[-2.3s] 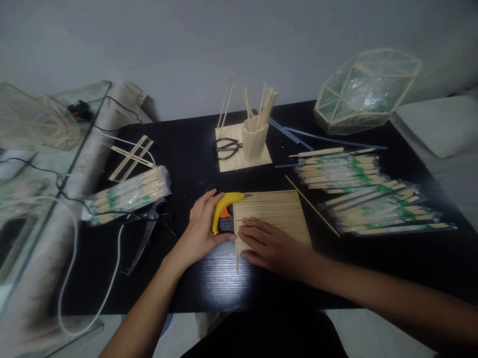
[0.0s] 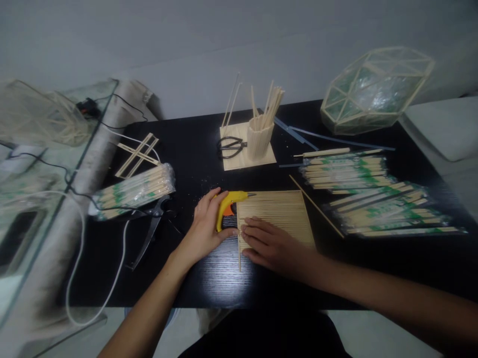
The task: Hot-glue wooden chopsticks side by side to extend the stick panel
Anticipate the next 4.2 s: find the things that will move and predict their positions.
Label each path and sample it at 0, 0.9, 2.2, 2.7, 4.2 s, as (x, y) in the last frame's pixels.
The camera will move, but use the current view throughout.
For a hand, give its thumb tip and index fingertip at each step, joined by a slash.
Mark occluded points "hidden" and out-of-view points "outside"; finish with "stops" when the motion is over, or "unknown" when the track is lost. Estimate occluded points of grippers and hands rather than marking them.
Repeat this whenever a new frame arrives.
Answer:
yellow hot glue gun: (228, 199) (227, 199) (215, 189) (216, 188) (208, 184)
left hand: (238, 228)/(229, 192) (227, 218)/(228, 194) (215, 204)/(212, 195) (216, 204)/(212, 195) (211, 205)/(204, 196)
right hand: (242, 252)/(237, 238) (242, 252)/(239, 239) (243, 253)/(238, 239) (242, 253)/(238, 239) (290, 180)/(285, 179)

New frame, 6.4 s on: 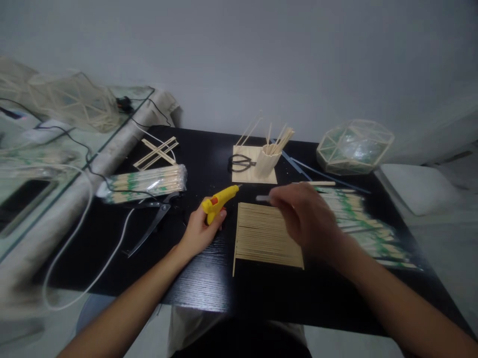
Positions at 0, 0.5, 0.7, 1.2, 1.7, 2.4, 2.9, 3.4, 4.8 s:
yellow hot glue gun: (219, 201) (216, 191) (215, 187) (215, 187) (221, 188) (220, 199) (218, 210) (219, 211) (209, 222)
long translucent glue stick: (317, 206) (265, 263) (258, 269) (255, 270) (257, 273) (181, 272) (149, 214) (154, 201) (149, 199)
right hand: (277, 200)/(266, 198) (220, 222)/(221, 228) (223, 220)/(221, 221) (221, 215)/(221, 220) (223, 212)/(226, 216) (199, 274)/(199, 281) (227, 208)/(219, 206) (230, 210)/(224, 212) (240, 259)/(240, 221)

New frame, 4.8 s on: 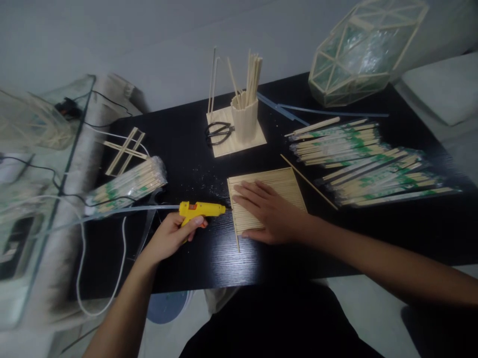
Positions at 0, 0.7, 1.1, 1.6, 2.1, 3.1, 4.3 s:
yellow hot glue gun: (199, 210) (198, 209) (198, 209) (202, 211) (202, 214) (199, 222) (204, 230)
long translucent glue stick: (111, 212) (115, 207) (113, 207) (120, 203) (122, 212) (118, 212) (125, 208)
left hand: (204, 217)/(207, 228) (204, 216)/(201, 232) (204, 215)/(206, 227) (207, 216)/(206, 233) (209, 219)/(205, 236) (204, 229)/(200, 249) (207, 237)/(211, 248)

